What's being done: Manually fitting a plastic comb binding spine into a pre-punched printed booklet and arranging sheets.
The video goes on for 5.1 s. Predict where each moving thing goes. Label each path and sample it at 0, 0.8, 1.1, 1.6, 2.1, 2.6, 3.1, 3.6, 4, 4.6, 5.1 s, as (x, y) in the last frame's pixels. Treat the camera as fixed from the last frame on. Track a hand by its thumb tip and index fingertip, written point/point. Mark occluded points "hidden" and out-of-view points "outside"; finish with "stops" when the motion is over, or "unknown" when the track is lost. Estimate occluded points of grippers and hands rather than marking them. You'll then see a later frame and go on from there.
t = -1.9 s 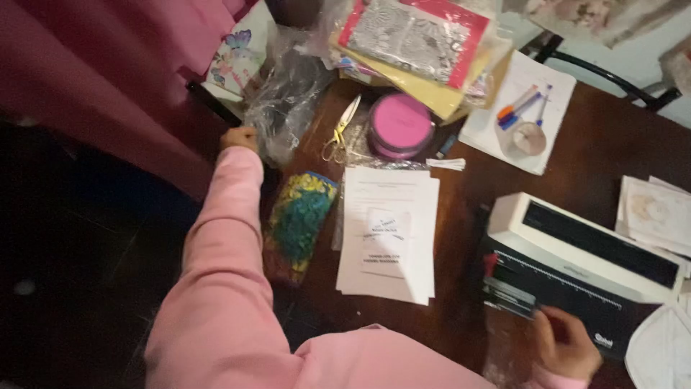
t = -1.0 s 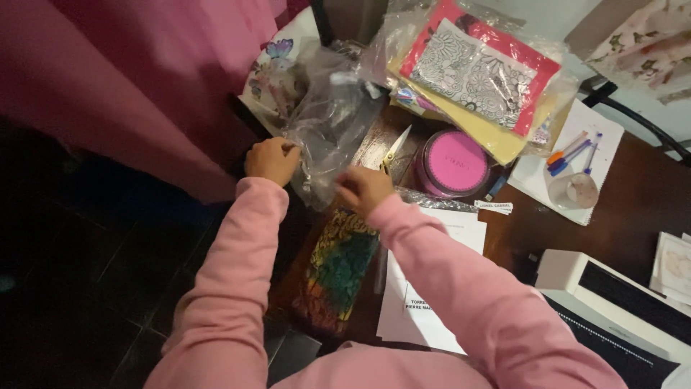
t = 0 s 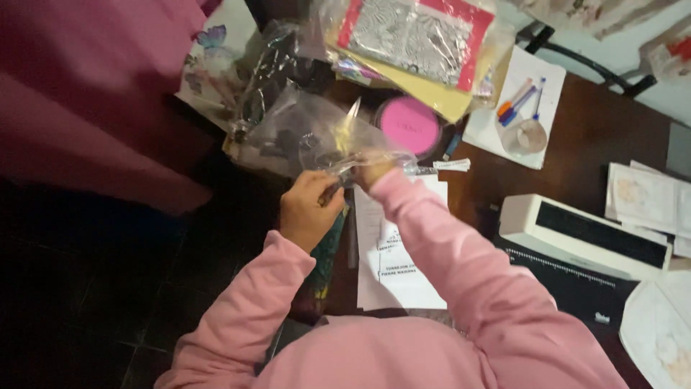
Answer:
clear plastic bag: (315, 138) (315, 150) (314, 146) (305, 146) (303, 137) (310, 136) (307, 137) (272, 110) (254, 106) (231, 117) (231, 117)
black spiral binding coil: hidden hidden hidden hidden hidden hidden hidden (382, 137) (438, 192) (503, 242) (609, 325)
black spiral binding coil: hidden hidden hidden hidden hidden hidden hidden hidden (438, 192) (507, 243) (613, 326)
black spiral binding coil: hidden hidden hidden hidden hidden hidden hidden hidden (438, 192) (512, 244) (616, 331)
left hand: (338, 190)/(333, 178) (369, 231)/(366, 220) (369, 229)/(367, 221) (255, 172)/(269, 181) (261, 153)/(266, 147) (308, 152)/(299, 133) (294, 136)/(294, 132) (238, 92)/(237, 82) (217, 101)/(208, 98) (449, 272)/(455, 266) (554, 305)/(574, 276)
right hand: (352, 159)/(352, 161) (346, 163)/(338, 143) (316, 181)/(326, 149) (320, 172)/(315, 144) (324, 157)/(324, 143) (316, 148)/(311, 140) (334, 151)/(331, 142) (385, 149)/(378, 142) (457, 213)/(449, 203) (532, 280)/(517, 265) (658, 369)/(627, 352)

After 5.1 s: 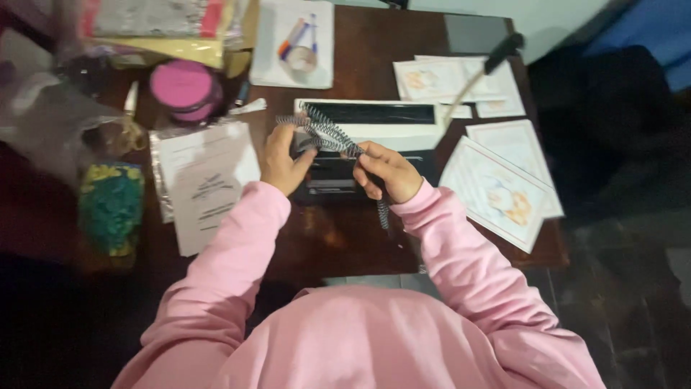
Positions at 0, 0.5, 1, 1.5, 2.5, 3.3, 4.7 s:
black spiral binding coil: (337, 143) (386, 144) (366, 142) (326, 138) (239, 119) (138, 113) (229, 149)
black spiral binding coil: (340, 143) (387, 146) (374, 144) (343, 139) (275, 122) (354, 121) (378, 168)
black spiral binding coil: (345, 146) (414, 154) (402, 144) (354, 135) (235, 121) (314, 110) (401, 155)
left hand: (312, 152)/(299, 115) (377, 150)/(378, 134) (361, 147)/(357, 131) (323, 145)/(330, 132) (248, 121)/(249, 113) (125, 72)/(130, 65) (384, 179)/(382, 162)
right hand: (364, 155)/(348, 156) (410, 174)/(400, 166) (395, 143)/(386, 147) (357, 137)/(344, 142) (262, 135)/(260, 128) (324, 119)/(320, 120) (390, 153)/(382, 143)

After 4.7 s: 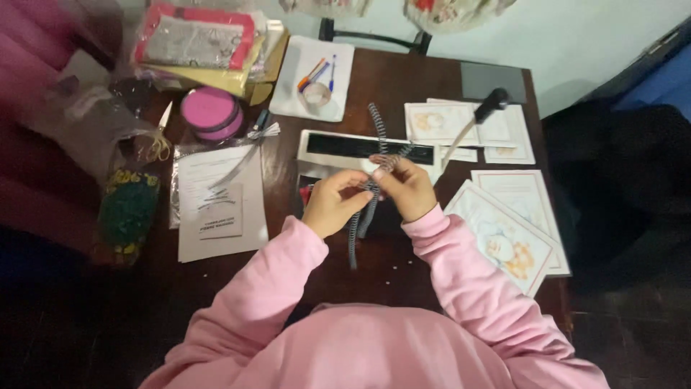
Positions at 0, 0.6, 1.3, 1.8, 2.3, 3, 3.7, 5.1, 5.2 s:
black spiral binding coil: (373, 186) (412, 182) (345, 203) (358, 199) (367, 191) (367, 191) hidden hidden hidden
black spiral binding coil: (380, 168) (402, 148) (494, 222) (415, 235) (409, 263) stops
large punched illustrated booklet: (499, 242) (499, 242) (499, 242) (499, 242) (499, 242) (509, 237) (540, 235) (402, 173) (396, 171)
left hand: (371, 193)/(370, 178) (430, 194)/(432, 186) (329, 192)/(323, 190) (336, 192)/(333, 192) (448, 233)/(450, 226) (485, 251)/(480, 240) (494, 211)/(485, 183) (354, 193)/(353, 176) (350, 190)/(349, 173)
right hand: (377, 168)/(371, 160) (445, 182)/(447, 177) (525, 222)/(523, 227) (459, 244)/(463, 241) (450, 265)/(442, 248) (554, 268)/(563, 266) (596, 264)/(605, 251) (441, 211)/(444, 206) (438, 209)/(441, 205)

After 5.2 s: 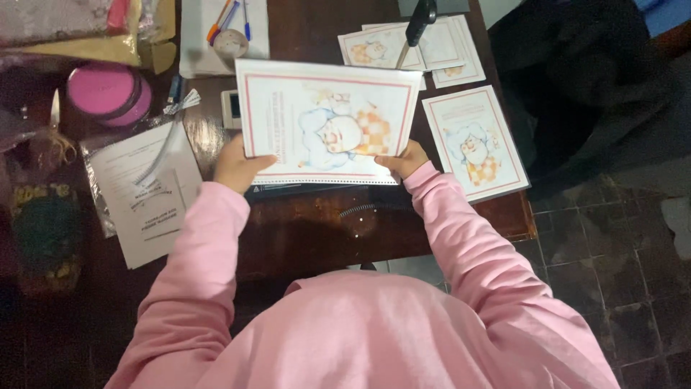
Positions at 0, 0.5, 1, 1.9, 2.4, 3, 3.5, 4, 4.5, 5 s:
black spiral binding coil: (373, 207) (373, 207) (373, 207) (373, 207) (373, 207) (373, 207) hidden hidden hidden (427, 205)
large punched illustrated booklet: (326, 124) (279, 132) (256, 146) (256, 161) (257, 154) (259, 144) (341, 152) (315, 177) (373, 173) (580, 163)
small illustrated booklet: (441, 46) (441, 46) (441, 46) (440, 46) (403, 14) (395, 44) (411, 44) stops
left hand: (273, 158)/(269, 138) (294, 194)/(303, 186) (298, 195)/(296, 193) (306, 203)/(295, 194) unknown
right hand: (378, 159)/(381, 154) (334, 175)/(331, 159) (429, 93)/(430, 90) (408, 50)/(432, 43) (437, 19)/(442, 10) (428, 42)/(454, 43) (430, 160)/(409, 165) (360, 214)/(361, 205) (415, 224)/(417, 214) (572, 228)/(574, 222)

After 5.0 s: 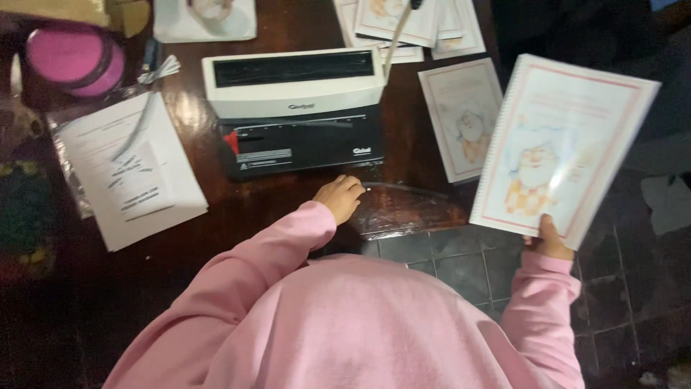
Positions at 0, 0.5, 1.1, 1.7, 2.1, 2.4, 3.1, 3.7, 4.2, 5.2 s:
clear plastic bag: (11, 135) (11, 135) (11, 135) (11, 135) (11, 135) (11, 135) (11, 135) (11, 135) (11, 135) outside
black spiral binding coil: (140, 121) (140, 121) (140, 121) (140, 121) (140, 121) (140, 121) (140, 121) (140, 121) (148, 106) (68, 122)
black spiral binding coil: (294, 125) (294, 125) (307, 128) (303, 131) (63, 67) (105, 98) (60, 112) (60, 112) (90, 101) outside
black spiral binding coil: (405, 189) (391, 203) (332, 159) (319, 149) (59, 67) (106, 98) (114, 116) (114, 116) (126, 104) (4, 121)
large punched illustrated booklet: (561, 151) (485, 147) (450, 163) (436, 162) (419, 154) stops
left hand: (358, 201)/(363, 192) (348, 211)/(353, 202) (298, 153)/(295, 146) (291, 145)/(284, 130) (57, 100)/(52, 84) (108, 121)/(102, 107) (72, 105)/(71, 100) (125, 121)/(105, 111) (145, 121)/(129, 103) outside
right hand: (547, 217)/(550, 211) (502, 190)/(502, 187) (466, 197)/(463, 202) (461, 208)/(456, 218) (451, 215)/(455, 227) (410, 215)/(416, 226) (347, 220)/(354, 224) (335, 193)/(343, 195) (258, 189)/(268, 188) outside/(20, 102)

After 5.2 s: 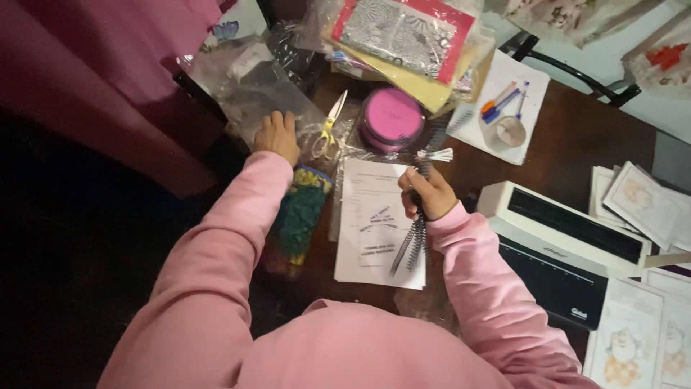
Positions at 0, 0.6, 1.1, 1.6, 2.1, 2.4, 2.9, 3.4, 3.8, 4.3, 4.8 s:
clear plastic bag: (254, 95) (254, 94) (252, 100) (247, 96) (248, 97) (247, 86) (238, 83) (234, 72) (264, 74) (305, 72) (302, 81)
black spiral binding coil: (419, 205) (366, 202) (366, 208) (404, 218) (452, 219) (443, 218) (440, 216) (436, 214) (435, 215) (437, 210) (430, 217)
black spiral binding coil: (419, 205) (349, 181) (351, 186) (401, 199) (459, 197) (452, 196) (448, 193) (439, 193) (432, 196) (425, 191) (418, 196)
black spiral binding coil: (419, 205) (361, 196) (362, 201) (403, 213) (454, 212) (446, 211) (443, 209) (437, 207) (434, 209) (433, 204) (426, 211)
left hand: (294, 140)/(288, 116) (257, 121)/(249, 111) (263, 125)/(250, 120) (285, 147)/(271, 126) (291, 126)/(280, 107) (285, 103)/(276, 85) (247, 76)/(241, 61) (257, 54)/(246, 51) (277, 63)/(270, 56) (329, 104)/(321, 98) (250, 126)/(239, 132)
right hand: (410, 170)/(408, 181) (351, 165)/(351, 168) (354, 168)/(353, 169) (403, 193)/(397, 186) (454, 215)/(444, 204) (443, 217)/(434, 211) (440, 215)/(433, 208) (436, 211)/(429, 209) (433, 213)/(428, 206) (433, 208)/(422, 211) (426, 207)/(422, 202)

